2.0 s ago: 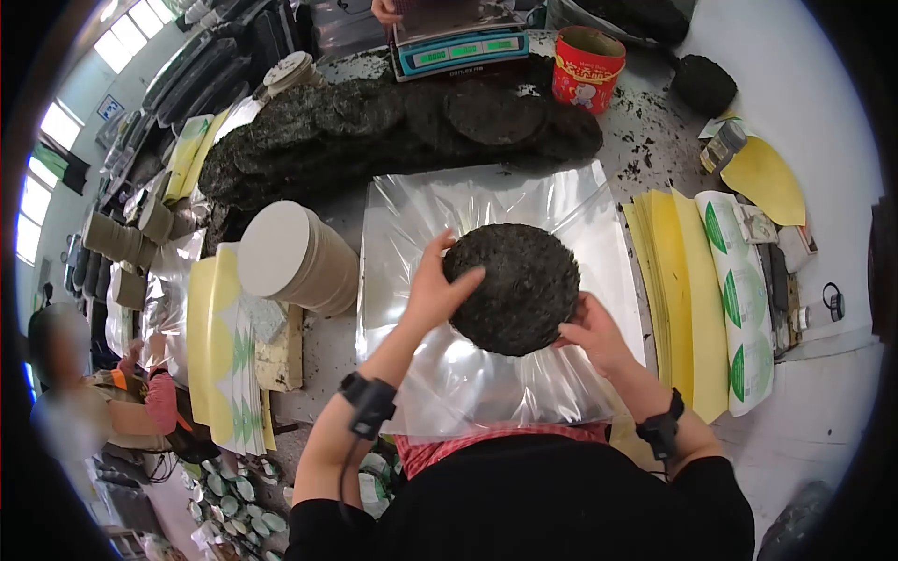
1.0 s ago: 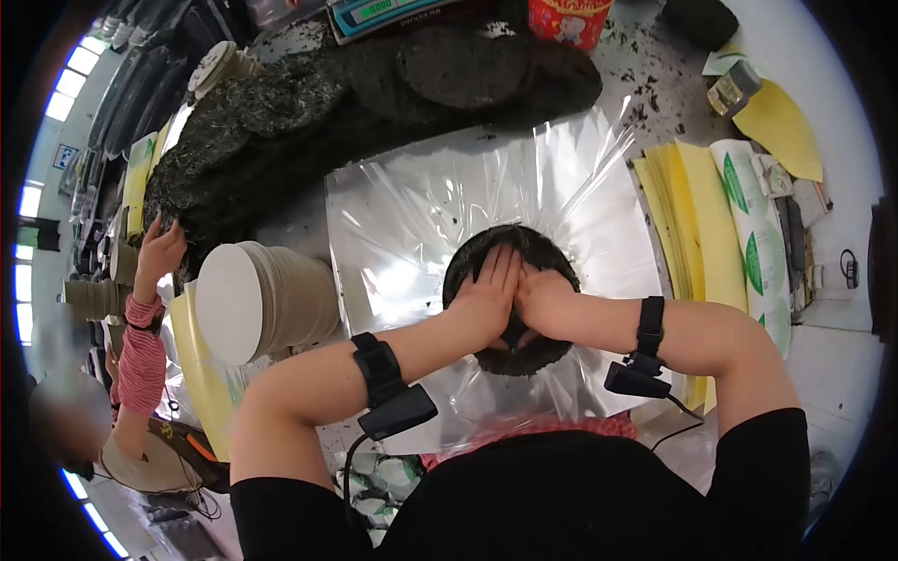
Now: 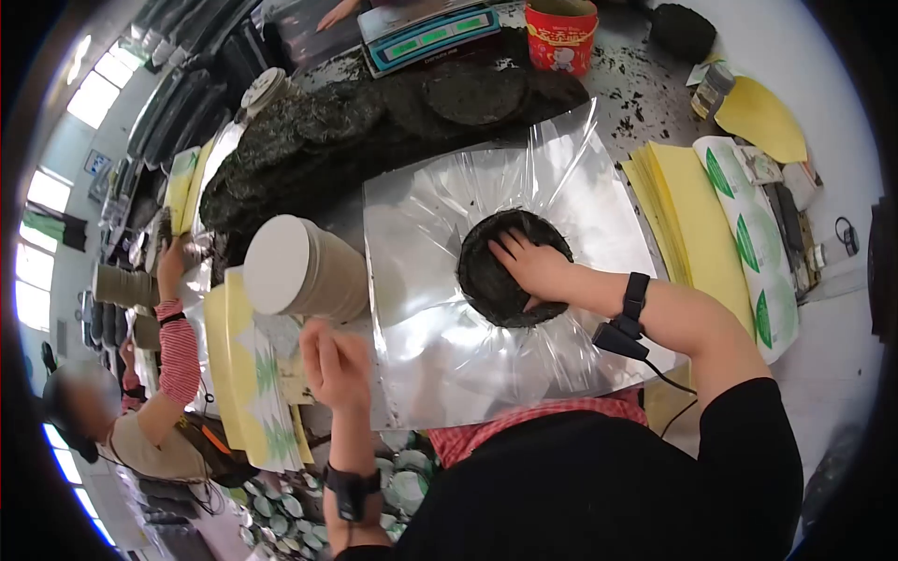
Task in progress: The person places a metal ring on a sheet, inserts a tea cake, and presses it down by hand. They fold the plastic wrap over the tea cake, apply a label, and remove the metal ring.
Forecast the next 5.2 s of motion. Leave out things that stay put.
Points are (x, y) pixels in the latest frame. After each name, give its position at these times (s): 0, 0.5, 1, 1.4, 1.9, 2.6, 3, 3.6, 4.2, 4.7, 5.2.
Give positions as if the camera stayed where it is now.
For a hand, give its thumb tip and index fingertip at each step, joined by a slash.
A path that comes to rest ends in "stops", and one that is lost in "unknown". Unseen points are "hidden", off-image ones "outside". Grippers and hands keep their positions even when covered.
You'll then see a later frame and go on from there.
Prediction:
clear plastic wrap sheet: (498, 278) (526, 252) (542, 241) (517, 257) (511, 251) (511, 276) (507, 280) (508, 276) (514, 278) stops
round green label: hidden hidden hidden hidden hidden hidden (781, 310) (779, 312) hidden (512, 274) (514, 278)
left hand: (411, 359)/(415, 346) (536, 296)/(529, 298) (529, 295)/(548, 250) (539, 296)/(544, 278) (496, 261)/(467, 212) (512, 281)/(519, 233) (521, 292)/(529, 247) (519, 292)/(528, 247) (531, 288)/(526, 241) (528, 296)/(527, 252) (474, 255)/(474, 233)
right hand: (533, 307)/(495, 244) (519, 264)/(495, 246) (639, 313)/(630, 279) (527, 277)/(519, 254) (522, 280)/(511, 262) (516, 280)/(511, 251) (754, 324)/(767, 318) (762, 323)/(770, 321) (866, 294)/(863, 277) (508, 290)/(511, 234) (481, 308)/(480, 259)

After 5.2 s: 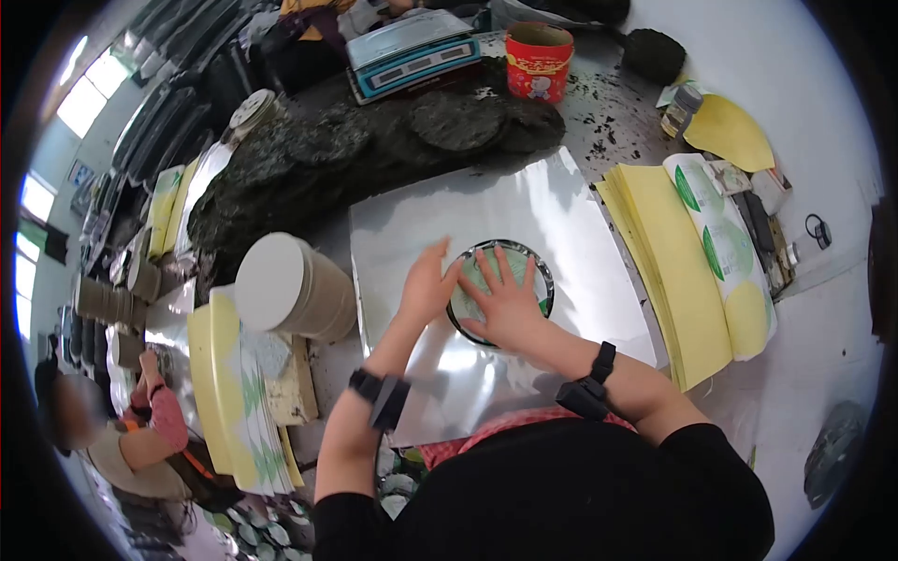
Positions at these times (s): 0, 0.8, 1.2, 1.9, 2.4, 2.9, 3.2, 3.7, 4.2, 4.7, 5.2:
dark round tea cake: (457, 121) (457, 121) (457, 121) (457, 121) (457, 121) (457, 121) (457, 121) (457, 121) (537, 115) (557, 159) (489, 268)
metal ring: (501, 293) (502, 268) (462, 275) (508, 298) (515, 284) (490, 303) (488, 275) stops
clear plastic wrap sheet: hidden hidden (483, 275) (483, 275) (483, 288) (493, 303) (493, 287) stops
round green label: (500, 292) (517, 300) hidden hidden hidden hidden hidden hidden hidden hidden hidden
round cardboard disc: hidden hidden hidden hidden hidden hidden (270, 281) (274, 277) (483, 257) (493, 288) hidden
left hand: (461, 272)/(460, 251) (441, 240)/(436, 227) (402, 267)/(399, 271) (416, 414)/(409, 413) (427, 420)/(418, 418) (397, 349)/(397, 350) (436, 389)/(431, 383) (299, 313)/(280, 275) (505, 294)/(514, 258) (529, 304)/(524, 262) (438, 277)/(422, 228)
right hand: (468, 322)/(466, 276) (505, 277)/(497, 244) (435, 490)/(412, 490) (550, 282)/(529, 243) (563, 282)/(547, 237) (520, 317)/(519, 282) (537, 411)/(506, 400) (489, 149)/(474, 112) (583, 147)/(578, 130) (610, 237)/(602, 196) (528, 267)/(533, 248)

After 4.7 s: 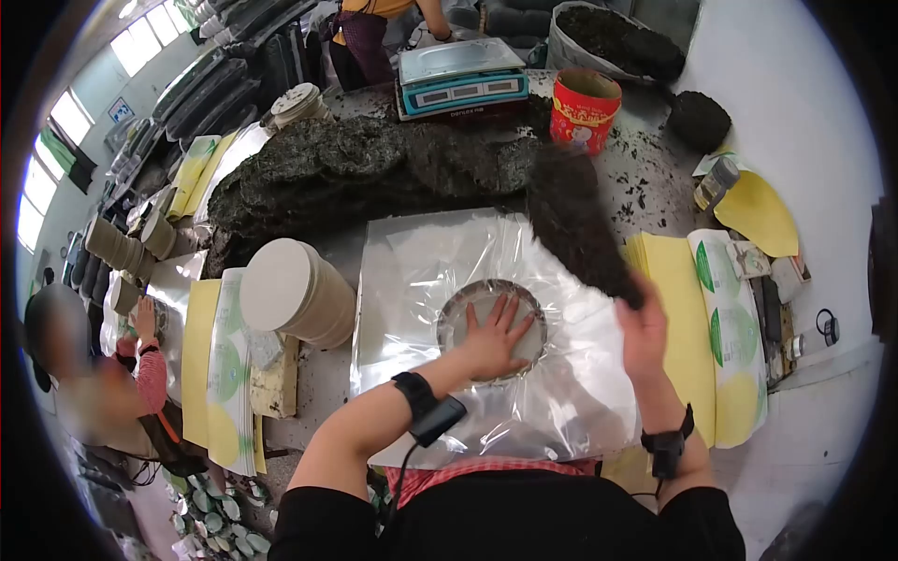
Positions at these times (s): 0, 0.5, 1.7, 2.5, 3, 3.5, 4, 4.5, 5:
dark round tea cake: (578, 224) (489, 317) (496, 333) (495, 332) (493, 330) (491, 332) (491, 334) (488, 341) (482, 340)
clear plastic wrap sheet: (491, 337) (491, 337) (491, 337) (491, 329) (477, 342) (504, 332) (520, 323) (490, 334) (483, 339)
left hand: (522, 358)/(527, 315) (436, 317)/(431, 265) (489, 372)/(498, 304) (423, 269)/(408, 255) (413, 410)/(408, 377) (513, 371)/(502, 376) (505, 375)/(525, 326) (453, 340)/(432, 304) (472, 341)/(477, 338)
right hand: (612, 316)/(613, 275) (525, 327)/(534, 310) (498, 342)/(495, 308) (502, 361)/(466, 315) (496, 358)/(468, 316) (490, 322)/(481, 308) (553, 440)/(539, 416) (494, 349)/(491, 331) (486, 358)/(486, 341)

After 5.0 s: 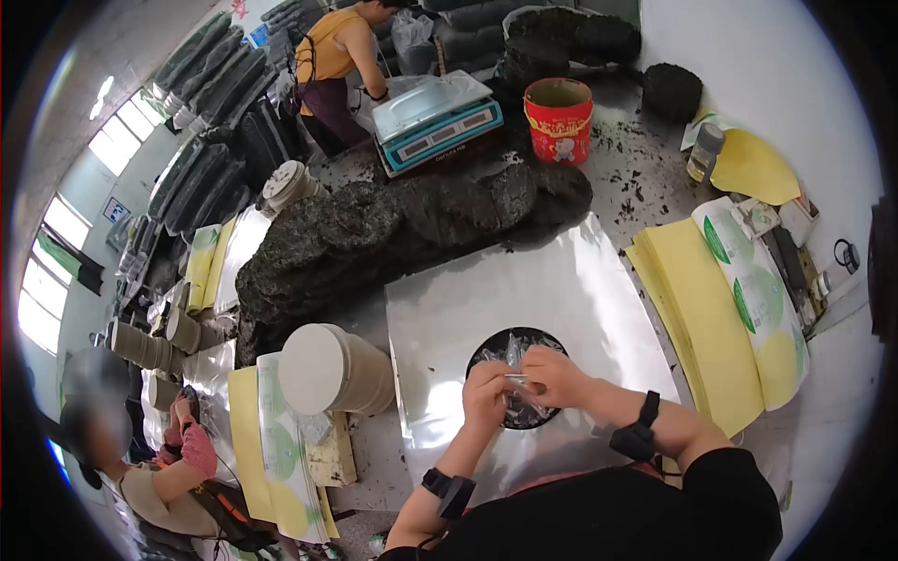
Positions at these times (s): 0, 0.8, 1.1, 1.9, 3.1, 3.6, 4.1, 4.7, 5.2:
dark round tea cake: (518, 376) (515, 381) (526, 370) (522, 373) (513, 407) hidden hidden hidden hidden
metal ring: (518, 377) (518, 377) (518, 377) (518, 377) (485, 397) (526, 380) (545, 358) (569, 357) (515, 352)
clear plastic wrap sheet: (518, 376) (517, 379) (529, 368) (524, 370) (514, 401) hidden hidden hidden hidden
round green label: (759, 297) (759, 297) (761, 291) (786, 238) (509, 418) hidden hidden hidden hidden
left hand: (508, 381)/(512, 378) (529, 396)/(519, 359) (538, 385)/(529, 349) (542, 380)/(524, 343) (437, 357)/(437, 349) (462, 380)/(460, 375) (452, 478)/(454, 476) (453, 490)/(455, 486) (443, 467)/(443, 467)
right hand: (525, 393)/(520, 378) (688, 339)/(694, 322) (744, 313)/(748, 307) (791, 257)/(777, 245) (523, 377)/(522, 350) (460, 510)/(443, 512) (576, 355)/(565, 317) (615, 372)/(598, 314) (562, 448)/(547, 421)

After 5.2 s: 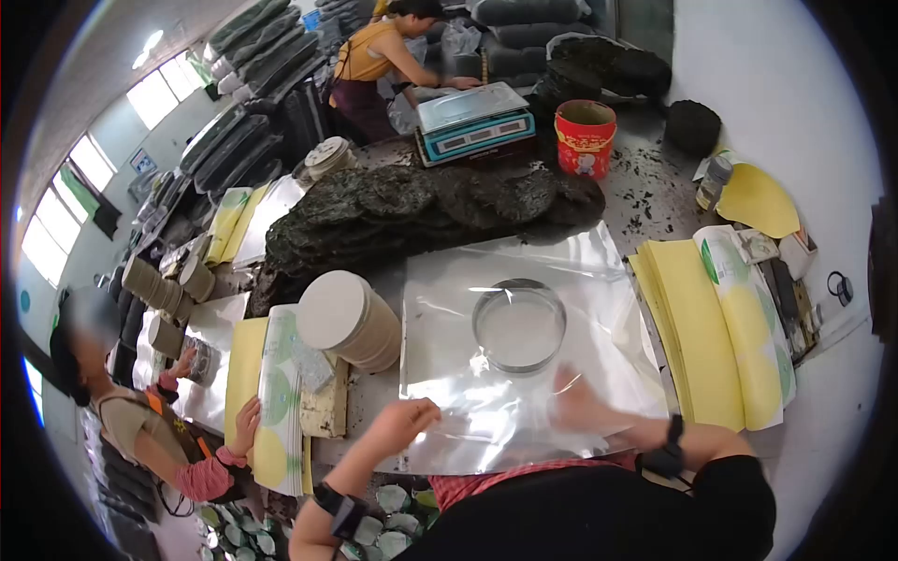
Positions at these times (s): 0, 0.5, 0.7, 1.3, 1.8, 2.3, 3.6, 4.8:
dark round tea cake: (518, 196) (518, 196) (518, 196) (600, 222) (617, 283) (491, 308) (526, 320) (525, 322)
round cardboard disc: (331, 310) (331, 310) (333, 305) (400, 273) (521, 338) hidden hidden hidden
left hand: (437, 414)/(436, 417) (358, 334)/(347, 297) (358, 333)/(343, 297) (405, 321)/(417, 289) (547, 361)/(547, 322) (434, 305)/(431, 281) (498, 312)/(490, 283) (506, 351)/(508, 355)
right hand: (550, 415)/(540, 390) (506, 286)/(496, 286) (497, 223)/(499, 232) (642, 250)/(641, 233) (666, 301)/(665, 267) (561, 261)/(549, 246) (546, 321)/(544, 304) (535, 353)/(513, 305)

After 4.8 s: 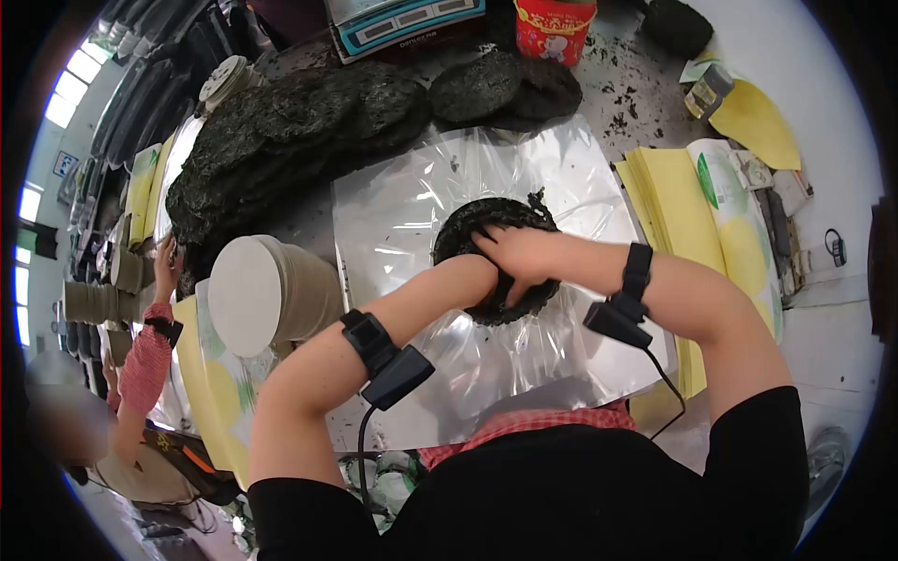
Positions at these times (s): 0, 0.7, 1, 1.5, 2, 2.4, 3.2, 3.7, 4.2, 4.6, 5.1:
dark round tea cake: (497, 259) (494, 256) (499, 271) (500, 273) (507, 273) (502, 289) (491, 293) stops
clear plastic wrap sheet: (494, 278) (501, 280) (487, 290) (519, 265) (536, 249) (547, 252) (493, 273) (489, 289) (488, 290) (487, 290) (490, 282)
round green label: hidden hidden hidden hidden hidden hidden hidden (724, 182) (724, 182) (730, 175) (487, 301)
left hand: (476, 299)/(479, 302) (420, 240)/(413, 222) (414, 377)/(404, 358) (527, 312)/(514, 309) (520, 306)/(533, 250) (521, 319)/(528, 284) (462, 285)/(473, 260) (492, 297)/(492, 251) (501, 307)/(504, 257) (503, 307)/(503, 257) (505, 316)/(508, 275)
right hand: (513, 298)/(477, 235) (509, 289)/(466, 244) (495, 284)/(474, 253) (503, 264)/(487, 257) (635, 302)/(634, 268) (550, 325)/(545, 279) (501, 286)/(509, 245) (512, 299)/(507, 286) (679, 210)/(685, 196) (712, 185)/(717, 184) (516, 348)/(507, 289)

